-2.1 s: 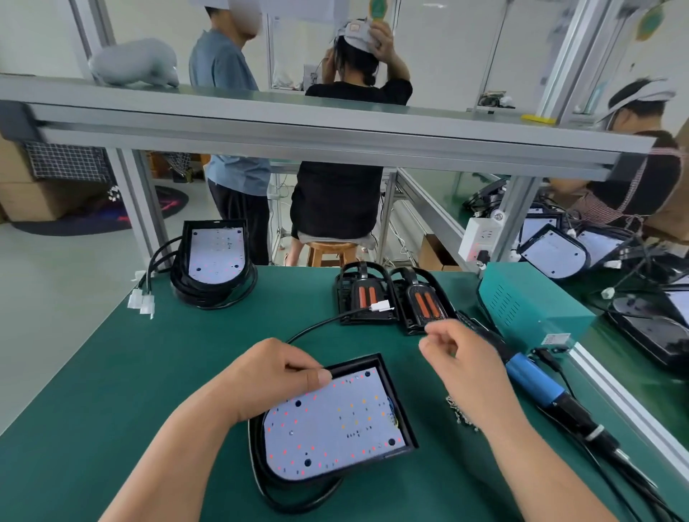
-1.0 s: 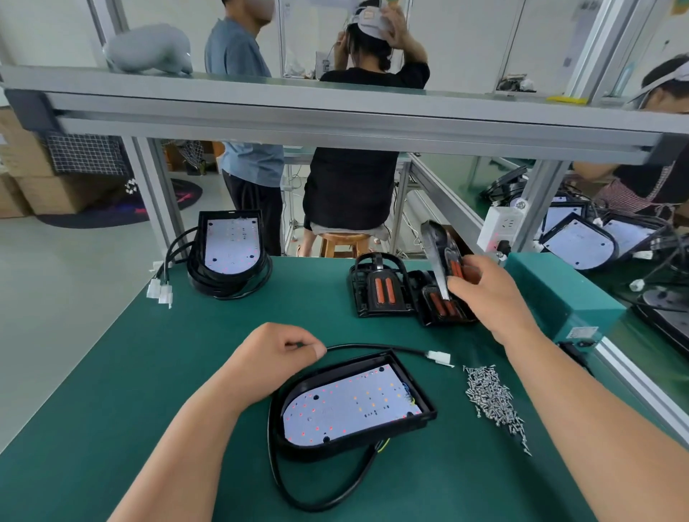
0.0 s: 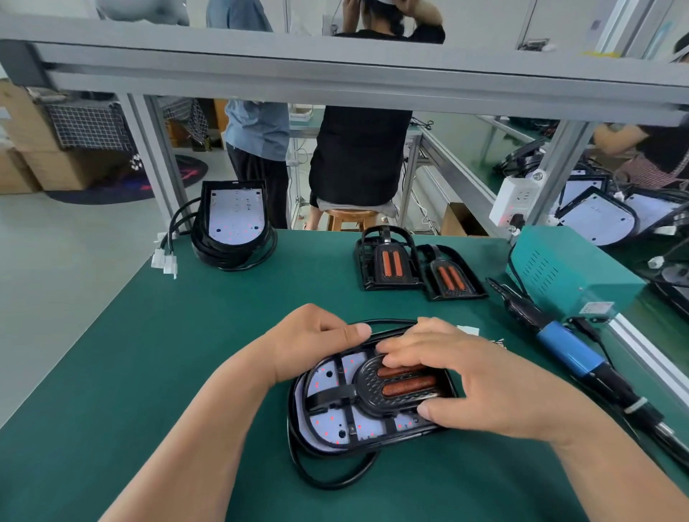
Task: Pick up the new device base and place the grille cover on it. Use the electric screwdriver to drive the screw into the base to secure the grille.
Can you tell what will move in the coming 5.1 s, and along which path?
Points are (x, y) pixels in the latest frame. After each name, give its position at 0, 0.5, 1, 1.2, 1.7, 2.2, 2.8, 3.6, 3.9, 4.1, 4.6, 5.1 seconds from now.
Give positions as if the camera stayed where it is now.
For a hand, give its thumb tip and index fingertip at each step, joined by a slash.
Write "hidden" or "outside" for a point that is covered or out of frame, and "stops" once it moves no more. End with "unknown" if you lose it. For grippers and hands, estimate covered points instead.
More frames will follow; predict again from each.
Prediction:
black lamp base with white LED board and cable: (361, 400) (370, 401) (372, 402) stops
blue and black electric screwdriver: (571, 350) (571, 350) (564, 341) (561, 340) (560, 338) (594, 296) (543, 274) (467, 246) (464, 247) (462, 246) (459, 245) (451, 253)
left hand: (374, 329)/(318, 338) (375, 339)/(324, 349) (378, 343)/(319, 342) (378, 342)/(319, 341) (319, 290)/(333, 305) (304, 306)/(315, 289) (347, 314)/(362, 314) (359, 322)/(362, 318) stops
right hand: (426, 407)/(384, 363) (414, 406)/(386, 368) (541, 352)/(564, 337) (541, 356)/(567, 339) (550, 351)/(575, 352) (582, 288)/(567, 301) (517, 242)/(524, 248) (451, 219)/(453, 224) (451, 215)/(451, 222) (448, 217)/(451, 222) (441, 219)/(444, 223) (437, 228)/(437, 238)

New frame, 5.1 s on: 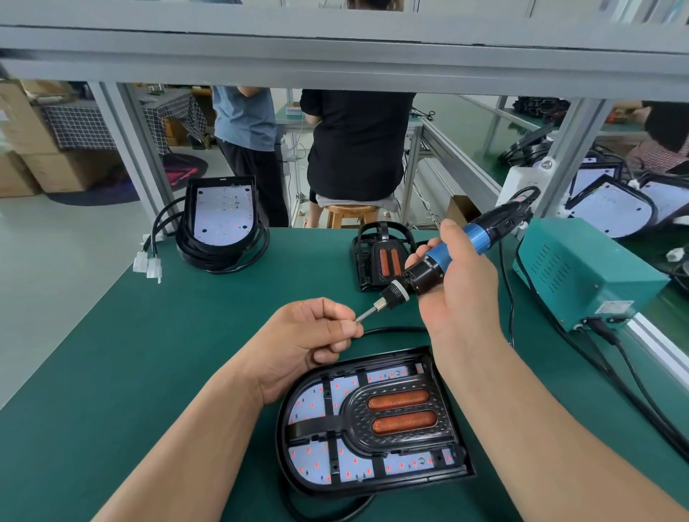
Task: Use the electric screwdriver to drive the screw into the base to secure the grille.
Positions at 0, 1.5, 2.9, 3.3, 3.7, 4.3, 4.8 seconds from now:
blue and black electric screwdriver: (452, 252) (542, 271) (532, 263) (532, 265) (532, 266) (500, 269) (463, 258)
small silver screw: (356, 322) (417, 361) (415, 366) (414, 365) (415, 366) (414, 377) (411, 377)
left hand: (355, 333)/(350, 323) (379, 370)/(388, 356) (372, 370)/(388, 357) (373, 368)/(389, 356) (373, 368)/(389, 358) (373, 374)/(391, 369) (374, 375)/(389, 374)
right hand: (436, 224)/(436, 234) (516, 249)/(522, 243) (486, 254)/(497, 229) (488, 256)/(497, 232) (487, 257)/(496, 232) (450, 258)/(458, 232) (419, 259)/(431, 244)

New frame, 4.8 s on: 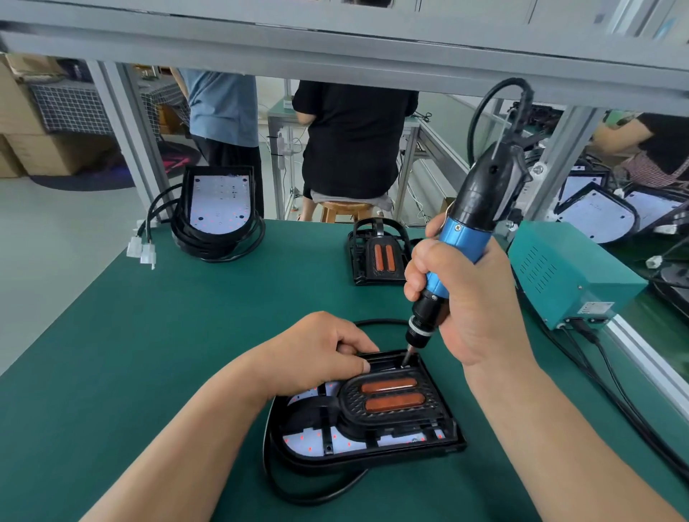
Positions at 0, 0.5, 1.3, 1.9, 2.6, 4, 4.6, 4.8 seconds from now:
black lamp base with white LED board and cable: (364, 410) (364, 414) (378, 402) (378, 402) (378, 402) (378, 402) (375, 402) (372, 400)
black grille cover with two orange strips: (372, 400) (372, 402) (385, 393) (385, 393) (385, 393) (385, 393) (383, 394) (379, 390)
blue and black electric screwdriver: (458, 253) (508, 260) (496, 278) (490, 279) (468, 243) (457, 246) (447, 240) (431, 246)
small silver screw: hidden hidden hidden hidden hidden (343, 312) (338, 352) (341, 360)
left hand: (366, 365)/(381, 364) (367, 364)/(384, 363) (334, 315)/(347, 314) (332, 313)/(353, 312) (341, 319)/(338, 312) (340, 323)/(346, 311) (319, 370)/(324, 369) (318, 376)/(329, 370)
right hand: (416, 253)/(428, 239) (470, 248)/(469, 220) (492, 253)/(486, 247) (486, 255)/(479, 249) (450, 213)/(458, 215) (437, 220)/(444, 224) (418, 225)/(421, 212) (400, 238)/(399, 218)

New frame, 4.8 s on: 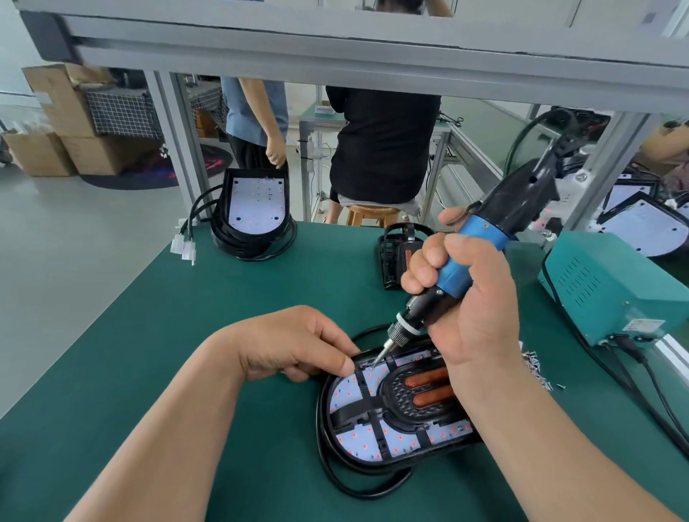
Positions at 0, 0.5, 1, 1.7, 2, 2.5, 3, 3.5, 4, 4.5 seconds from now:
blue and black electric screwdriver: (470, 253) (444, 266) (423, 275) (441, 277) (459, 260) (484, 262) (486, 263) (486, 263) (497, 260) (502, 259)
small silver screw: (375, 363) (364, 376) (359, 380) (362, 378) hidden hidden hidden hidden hidden hidden
left hand: (349, 377)/(358, 372) (348, 376)/(361, 371) (350, 374)/(361, 368) (351, 372)/(363, 368) (337, 316)/(358, 313) (339, 312)/(355, 301) (340, 310)/(356, 303) (352, 309)/(374, 308) (367, 317)/(373, 322) (368, 328)/(374, 321)
right hand: (438, 244)/(438, 224) (408, 265)/(405, 236) (381, 275)/(390, 258) (411, 278)/(394, 241) (427, 253)/(417, 224) (464, 239)/(464, 224) (466, 241)/(466, 229) (466, 241)/(469, 228) (480, 234)/(486, 226) (482, 232)/(489, 225)

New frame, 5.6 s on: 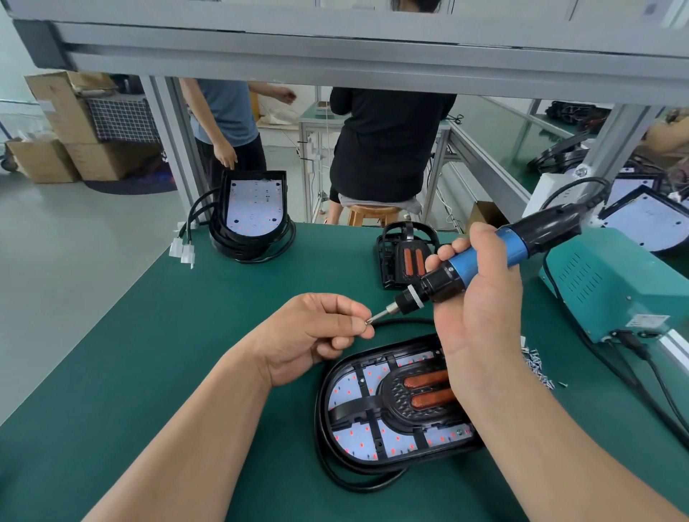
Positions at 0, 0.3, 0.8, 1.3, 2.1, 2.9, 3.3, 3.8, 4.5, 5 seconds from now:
black grille cover with two orange strips: (408, 394) (408, 394) (413, 396) (409, 389) (404, 395) (405, 407) (404, 406) (405, 409) (411, 390) (409, 389)
blue and black electric screwdriver: (486, 257) (493, 257) (482, 244) (470, 249) (426, 283) (406, 305) (401, 301) (410, 314) (530, 292) (551, 295)
small silver screw: (367, 322) (365, 319) (377, 365) (369, 394) (372, 433) (371, 447) (370, 446) (368, 450) hidden hidden
left hand: (363, 332)/(367, 322) (353, 314)/(366, 313) (366, 368)/(369, 360) (361, 359)/(368, 353) (363, 356)/(361, 360) (360, 363)/(350, 366) (360, 364)/(348, 365) (357, 363)/(356, 366) (356, 335)/(366, 341) (342, 310)/(349, 317)
right hand: (466, 228)/(470, 230) (479, 224)/(476, 235) (455, 222)/(450, 213) (442, 241)/(427, 222) (397, 283)/(371, 261) (370, 316)/(362, 299) (358, 309)/(341, 285) (365, 315)/(359, 289) (503, 270)/(489, 241) (527, 264)/(529, 254)

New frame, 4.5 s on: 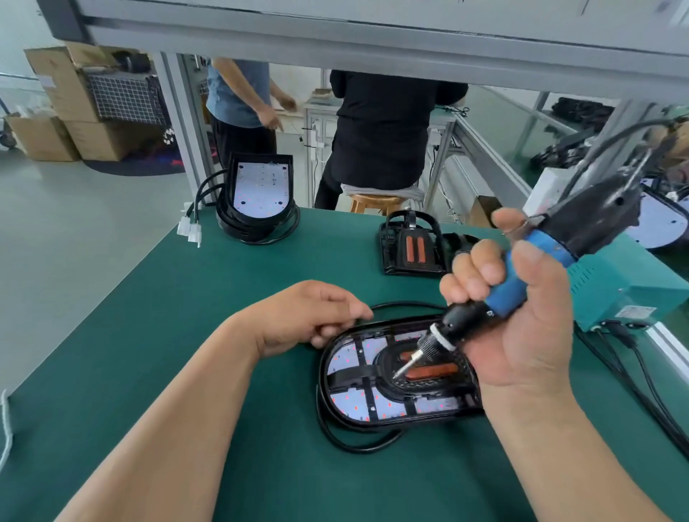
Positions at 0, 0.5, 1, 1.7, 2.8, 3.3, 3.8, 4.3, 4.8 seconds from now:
black lamp base with white LED board and cable: (399, 375) (400, 374) (402, 374) (399, 368) (400, 376) (405, 379) (413, 396) (417, 406) (418, 407)
black grille cover with two orange strips: (408, 368) (406, 368) (407, 368) (403, 357) (406, 365) (410, 369) (423, 392) (426, 399) (426, 400)
blue and black electric screwdriver: (525, 273) (545, 280) (561, 282) (556, 290) (537, 295) (570, 275) (573, 272) (562, 278) (553, 281)
small silver screw: hidden hidden hidden hidden hidden (394, 303) (400, 296) (409, 316) (410, 318)
left hand: (358, 315)/(367, 321) (345, 291)/(351, 298) (361, 285)/(364, 285) (362, 277)/(369, 286) (380, 287)/(388, 289) (387, 306)/(396, 300) (393, 302)/(403, 296) (400, 323)/(409, 316) (402, 325)/(412, 318)
right hand: (501, 253)/(490, 225) (524, 251)/(526, 241) (550, 249)/(544, 242) (568, 256)/(544, 263) (548, 261)/(525, 268) (564, 238)/(560, 244) (569, 236)/(564, 239) (557, 244)/(553, 249) (544, 246)/(544, 253)

